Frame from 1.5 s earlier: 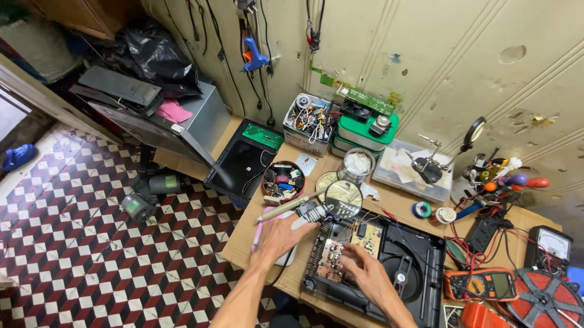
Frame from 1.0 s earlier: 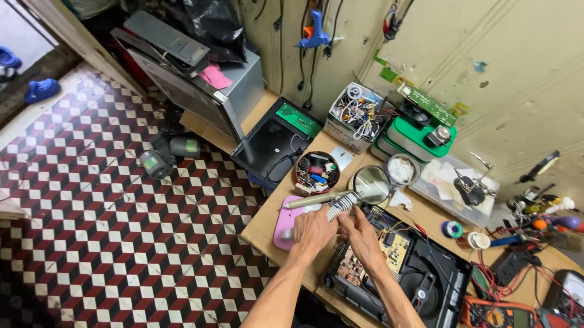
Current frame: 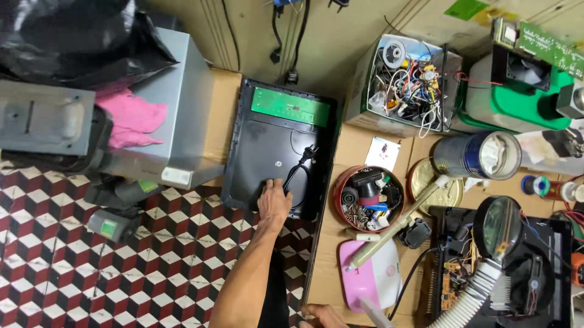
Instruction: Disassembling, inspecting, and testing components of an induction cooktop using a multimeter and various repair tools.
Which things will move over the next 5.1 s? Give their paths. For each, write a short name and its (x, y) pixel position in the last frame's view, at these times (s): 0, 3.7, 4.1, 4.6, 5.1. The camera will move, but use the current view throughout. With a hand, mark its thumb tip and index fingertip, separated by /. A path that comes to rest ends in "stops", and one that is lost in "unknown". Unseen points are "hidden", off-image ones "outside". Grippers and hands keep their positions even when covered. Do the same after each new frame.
black cooktop top cover with green circuit board: (279, 149) hidden outside outside outside
coiled black power cord: (297, 178) hidden (387, 179) stops
right hand: (303, 321)/(307, 307) outside outside (572, 198)/(552, 188) (568, 226)/(553, 225)

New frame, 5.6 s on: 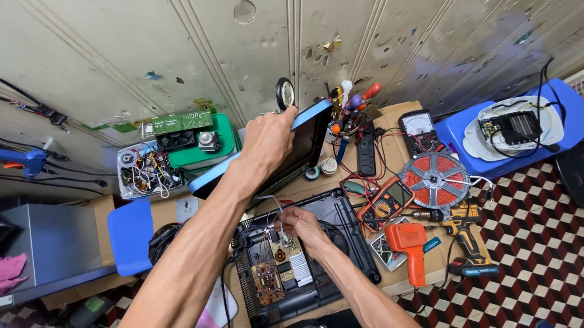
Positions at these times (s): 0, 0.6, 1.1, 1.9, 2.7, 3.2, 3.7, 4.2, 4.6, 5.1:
black cooktop top cover with green circuit board: (290, 150) (288, 166) (291, 158) (298, 144) (287, 144) stops
left hand: (291, 130)/(290, 119) (295, 138)/(302, 122) (310, 122)/(310, 109) (299, 102)/(303, 87) (285, 243)/(299, 240) (297, 242)/(298, 237) (297, 246)/(295, 239) (304, 237)/(306, 230) (297, 236)/(301, 231) (301, 294)/(302, 285)
right hand: (282, 216)/(278, 217) (284, 214)/(282, 215) (305, 211)/(303, 207) (302, 225)/(297, 218) (293, 227)/(287, 218) (298, 226)/(295, 213) (293, 229)/(287, 216) (305, 219)/(300, 216) (302, 236)/(288, 233) (292, 229)/(289, 226)

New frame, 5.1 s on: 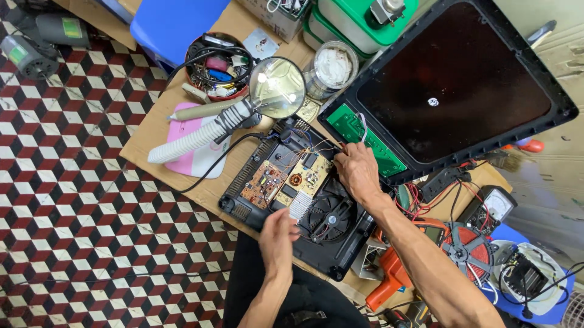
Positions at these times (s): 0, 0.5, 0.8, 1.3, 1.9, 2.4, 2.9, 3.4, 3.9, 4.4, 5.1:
left hand: (286, 215)/(290, 209) (266, 242)/(263, 236) (274, 241)/(274, 231) (270, 241)/(270, 233) (271, 243)/(271, 234) (274, 246)/(274, 234) (276, 246)/(276, 234) (276, 244)/(276, 233) (279, 245)/(277, 234) (280, 244)/(276, 231) (284, 244)/(279, 231)

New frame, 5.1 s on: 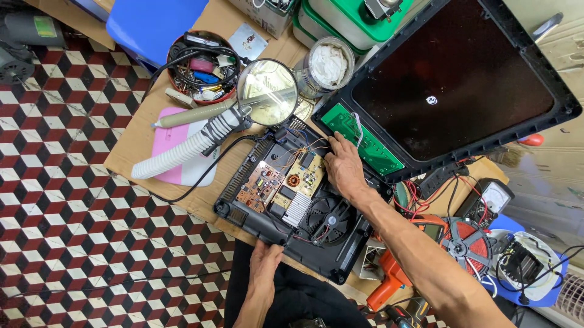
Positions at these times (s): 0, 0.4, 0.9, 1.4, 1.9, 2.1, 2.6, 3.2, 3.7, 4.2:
open cooktop base with circuit boards and fan: (301, 198) (303, 198) (300, 195) (289, 185) stops
black power plug with thin cord: (462, 170) (462, 170) (462, 170) (462, 170) (462, 170) (462, 170) (464, 178) (490, 300) (549, 285) (456, 201)
left hand: (280, 245)/(274, 231) (278, 248)/(273, 233) (259, 253)/(263, 244) (310, 230)/(310, 234) (340, 242)/(332, 257) (337, 252)/(337, 252) (353, 250)/(352, 246) (511, 306)/(513, 298) (436, 304)/(441, 284) (343, 266)/(340, 257)
right hand: (327, 163)/(329, 159) (329, 163)/(332, 161) (325, 163)/(327, 160) (360, 276)/(368, 266) (435, 309)/(428, 301) (442, 260)/(440, 249) (441, 209)/(445, 201) (527, 314)/(497, 287) (578, 294)/(568, 294) (467, 209)/(475, 201)

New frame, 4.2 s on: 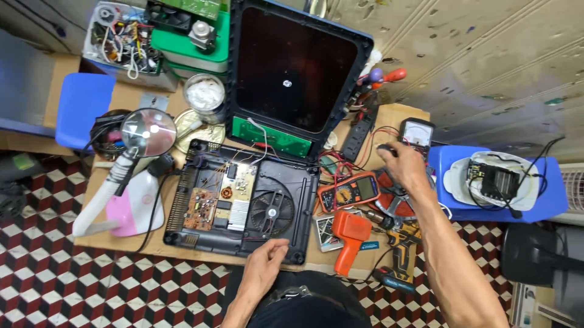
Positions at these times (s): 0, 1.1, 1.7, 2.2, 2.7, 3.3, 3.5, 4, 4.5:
black power plug with thin cord: (387, 149) (363, 153) (356, 149) stops
left hand: (286, 249)/(287, 242) (295, 274)/(296, 270) (295, 271)/(295, 268) (292, 270)/(293, 269) (294, 270)/(296, 267) (298, 261)/(298, 255) stops
right hand: (380, 151)/(388, 142) (360, 159)/(364, 146) (354, 157)/(358, 149) (352, 155)/(359, 149) (350, 154)/(357, 144) (353, 151)/(357, 139) (352, 149)/(356, 141) stops

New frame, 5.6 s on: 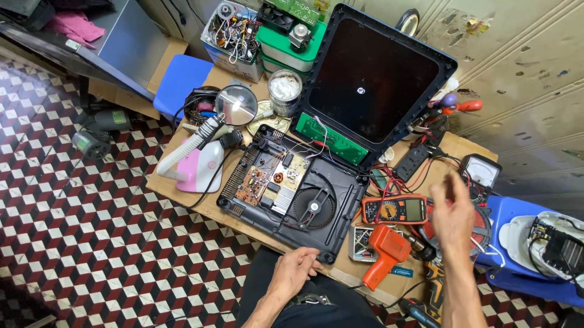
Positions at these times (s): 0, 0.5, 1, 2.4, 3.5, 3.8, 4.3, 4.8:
left hand: (312, 256)/(316, 252) (283, 226)/(280, 246) (244, 204)/(251, 204) (249, 206)/(248, 209) (291, 160)/(294, 158) (289, 157)/(291, 154) (294, 172)/(301, 166) (295, 176)/(302, 168)
right hand: (436, 187)/(452, 172) (357, 259)/(370, 252) (277, 239)/(288, 234) (265, 221)/(276, 218) (311, 165)/(313, 161) (314, 163)/(315, 161) (315, 170)/(315, 167) (315, 172)/(315, 170)

